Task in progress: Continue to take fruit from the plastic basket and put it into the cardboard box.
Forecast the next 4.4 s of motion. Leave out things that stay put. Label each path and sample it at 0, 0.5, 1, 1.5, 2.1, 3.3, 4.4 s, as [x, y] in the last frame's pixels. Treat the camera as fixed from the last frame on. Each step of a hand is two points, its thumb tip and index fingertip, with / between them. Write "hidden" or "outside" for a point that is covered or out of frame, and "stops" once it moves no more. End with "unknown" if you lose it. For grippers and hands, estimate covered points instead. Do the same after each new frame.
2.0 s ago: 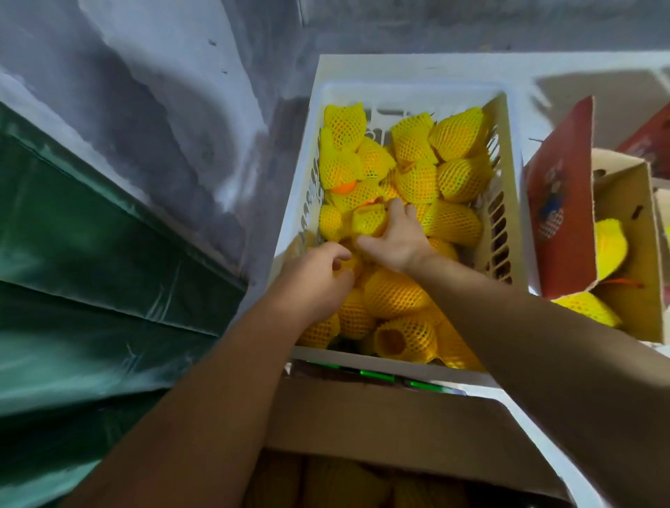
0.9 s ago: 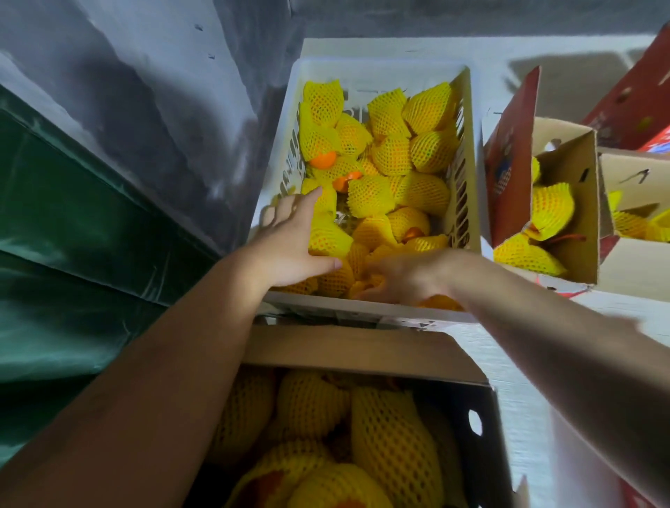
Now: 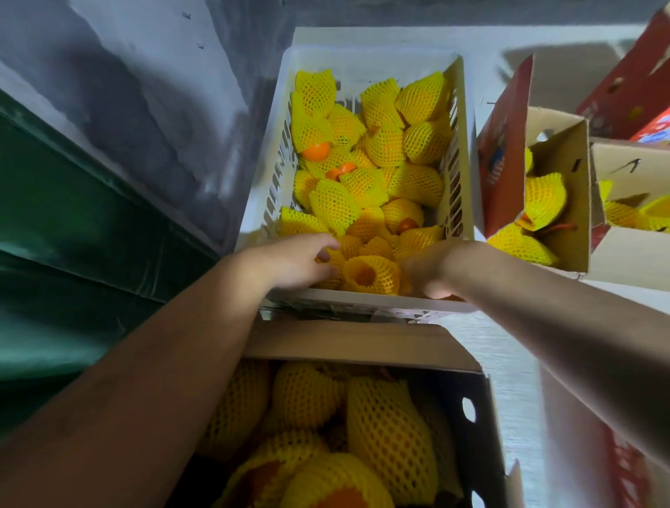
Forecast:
orange in yellow foam net: [372, 275] [366, 267] [408, 301] [303, 369] stops
orange in yellow foam net: [421, 274] [414, 266] [467, 378] [453, 463] [445, 499] [457, 406] outside
left hand: [338, 267]/[340, 241] [337, 262]/[340, 242] [381, 289]/[389, 246] outside/[181, 503] outside outside outside
right hand: [409, 281]/[404, 265] [389, 276]/[399, 251] [386, 257]/[375, 269] [422, 484]/[477, 392] outside/[426, 411] outside/[480, 427] outside

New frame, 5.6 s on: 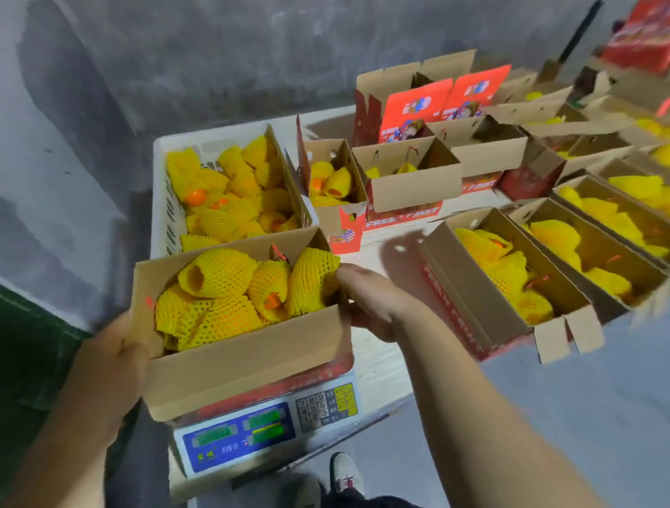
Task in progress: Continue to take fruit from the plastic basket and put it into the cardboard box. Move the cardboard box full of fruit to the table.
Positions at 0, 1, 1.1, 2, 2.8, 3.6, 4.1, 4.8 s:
cardboard fruit box: [243, 319] [442, 313] [436, 306] [428, 322] [429, 298] stops
cardboard fruit box: [406, 180] [406, 180] [406, 180] [406, 180] [412, 176] [422, 185] [439, 144] [230, 303]
left hand: [152, 334]/[162, 331] [412, 309]/[399, 265] [415, 325]/[396, 278] [419, 279]/[422, 258] [411, 184]/[401, 198] [391, 199]/[387, 196] [409, 178]/[402, 150] [65, 376]/[73, 318]
right hand: [330, 292]/[321, 287] [465, 372]/[492, 363] [460, 364]/[485, 359] [473, 273]/[467, 261] [456, 201]/[459, 198] [483, 170]/[471, 168] [534, 112]/[526, 117] [345, 284]/[314, 262]

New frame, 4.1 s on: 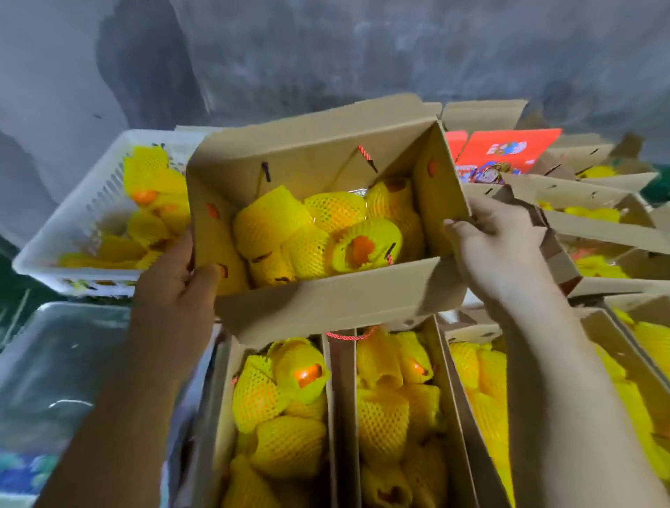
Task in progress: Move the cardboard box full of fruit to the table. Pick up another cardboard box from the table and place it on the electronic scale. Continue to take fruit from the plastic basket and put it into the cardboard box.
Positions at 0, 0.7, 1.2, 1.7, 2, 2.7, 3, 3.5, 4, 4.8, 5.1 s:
cardboard fruit box: [327, 225] outside [47, 346] [78, 343] stops
orange in yellow foam net: [146, 229] [146, 229] [146, 229] [146, 229] [146, 229] [146, 229] [146, 229] [146, 229] [150, 238] outside outside
orange in yellow foam net: hidden hidden hidden hidden hidden hidden hidden [207, 249] [209, 243] [223, 239] [145, 231]
left hand: [220, 267]/[229, 228] outside outside outside outside outside [16, 225]/[41, 214] [141, 253]/[156, 222] [157, 254]/[153, 226] outside outside
right hand: [448, 223]/[434, 227] [33, 393]/outside [62, 359]/[110, 334] outside outside outside [33, 225]/[41, 213] [147, 285]/[170, 259] [192, 249]/[206, 240] [186, 258]/[183, 247] [98, 236]/[102, 201]

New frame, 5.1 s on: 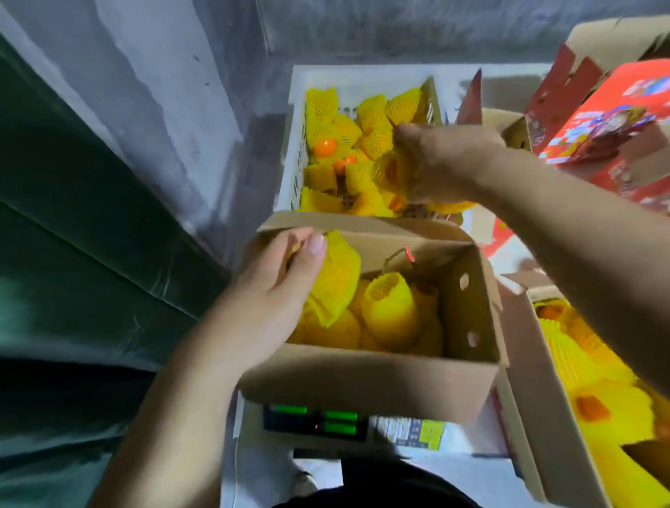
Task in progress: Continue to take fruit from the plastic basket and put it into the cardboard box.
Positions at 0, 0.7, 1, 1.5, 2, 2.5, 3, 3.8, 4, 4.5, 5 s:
orange in yellow foam net: [419, 183] [432, 249] [439, 285] stops
orange half out of yellow foam net: [322, 139] [322, 139] [322, 139] [322, 139] [322, 139] [322, 139] [322, 139] [321, 134] [340, 133] [342, 146] [274, 266]
orange in yellow foam net: [409, 137] [409, 137] [409, 137] [409, 137] [409, 137] [409, 137] [409, 137] [410, 137] [409, 134] [393, 186] [336, 333]
left hand: [312, 239]/[319, 224] [310, 327]/[300, 273] [267, 373]/[279, 335] [242, 396]/[258, 355] [324, 251]/[333, 231] [370, 177]/[362, 170] [382, 177]/[363, 166] [326, 153]/[328, 139] [354, 143]/[337, 122] [327, 123]/[321, 133] [235, 280]/[223, 257]
right hand: [408, 189]/[403, 148] [319, 334]/[389, 228] [295, 373]/[313, 309] [242, 420]/[257, 360] [329, 268]/[331, 235] [392, 181]/[392, 163] [386, 179]/[397, 167] [402, 154]/[397, 134] [384, 148]/[395, 127] [338, 156]/[365, 169] [274, 310]/[299, 259]

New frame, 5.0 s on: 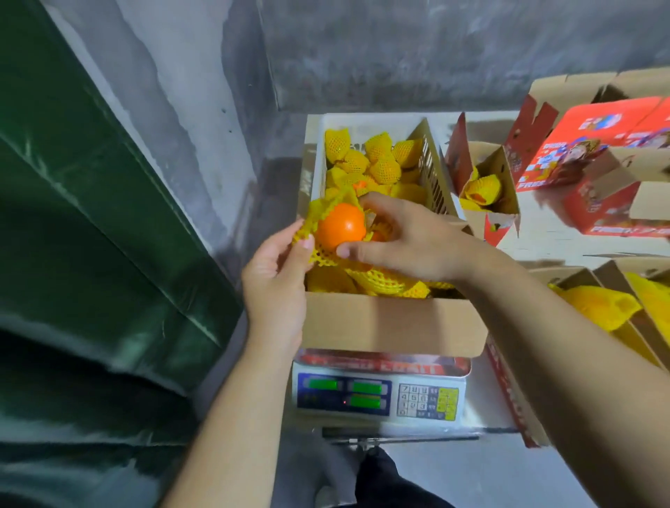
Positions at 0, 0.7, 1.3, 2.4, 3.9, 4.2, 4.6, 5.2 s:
orange half out of yellow foam net: [337, 225] [312, 248] [275, 280] [357, 235] [334, 271] stops
orange in yellow foam net: [382, 267] [367, 295] [337, 324] [458, 282] [436, 275] stops
left hand: [309, 236]/[304, 219] [326, 255]/[285, 240] [285, 289]/[254, 272] [354, 269]/[352, 213] [284, 315]/[293, 293] [287, 314]/[297, 293] [299, 300]/[308, 279] [345, 190]/[354, 184]
right hand: [341, 249]/[351, 224] [321, 297]/[320, 246] [309, 298]/[312, 305] [488, 244]/[468, 246] [344, 305]/[353, 262] [337, 307]/[338, 271] [330, 299]/[331, 267] [390, 195]/[387, 177]

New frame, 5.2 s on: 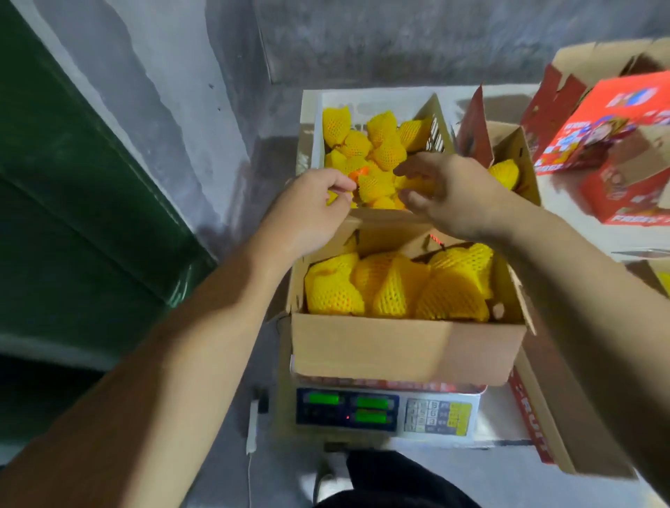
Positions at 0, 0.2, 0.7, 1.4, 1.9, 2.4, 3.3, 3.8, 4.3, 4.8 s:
orange in yellow foam net: [376, 186] [376, 186] [369, 183] [373, 164] [350, 168] [385, 316] [363, 323] [351, 328] hidden hidden
orange in yellow foam net: hidden hidden [406, 201] [410, 199] [413, 190] [449, 288] [331, 432] [343, 385] [337, 267] [320, 309]
left hand: [348, 190]/[358, 181] [372, 162]/[378, 159] [382, 198]/[376, 175] [386, 125]/[370, 148] [380, 164]/[357, 175] [393, 366]/[380, 283] [303, 483]/[300, 427] [319, 448]/[313, 409] [294, 402]/[301, 371] [264, 350]/[274, 321]
right hand: [402, 195]/[396, 173] [406, 172]/[403, 156] [398, 183]/[404, 173] [407, 186]/[410, 173] [387, 200]/[392, 180] [397, 281]/[383, 271] [277, 484]/[300, 457] [325, 404]/[331, 373] [343, 317]/[350, 232] [315, 313]/[323, 260]

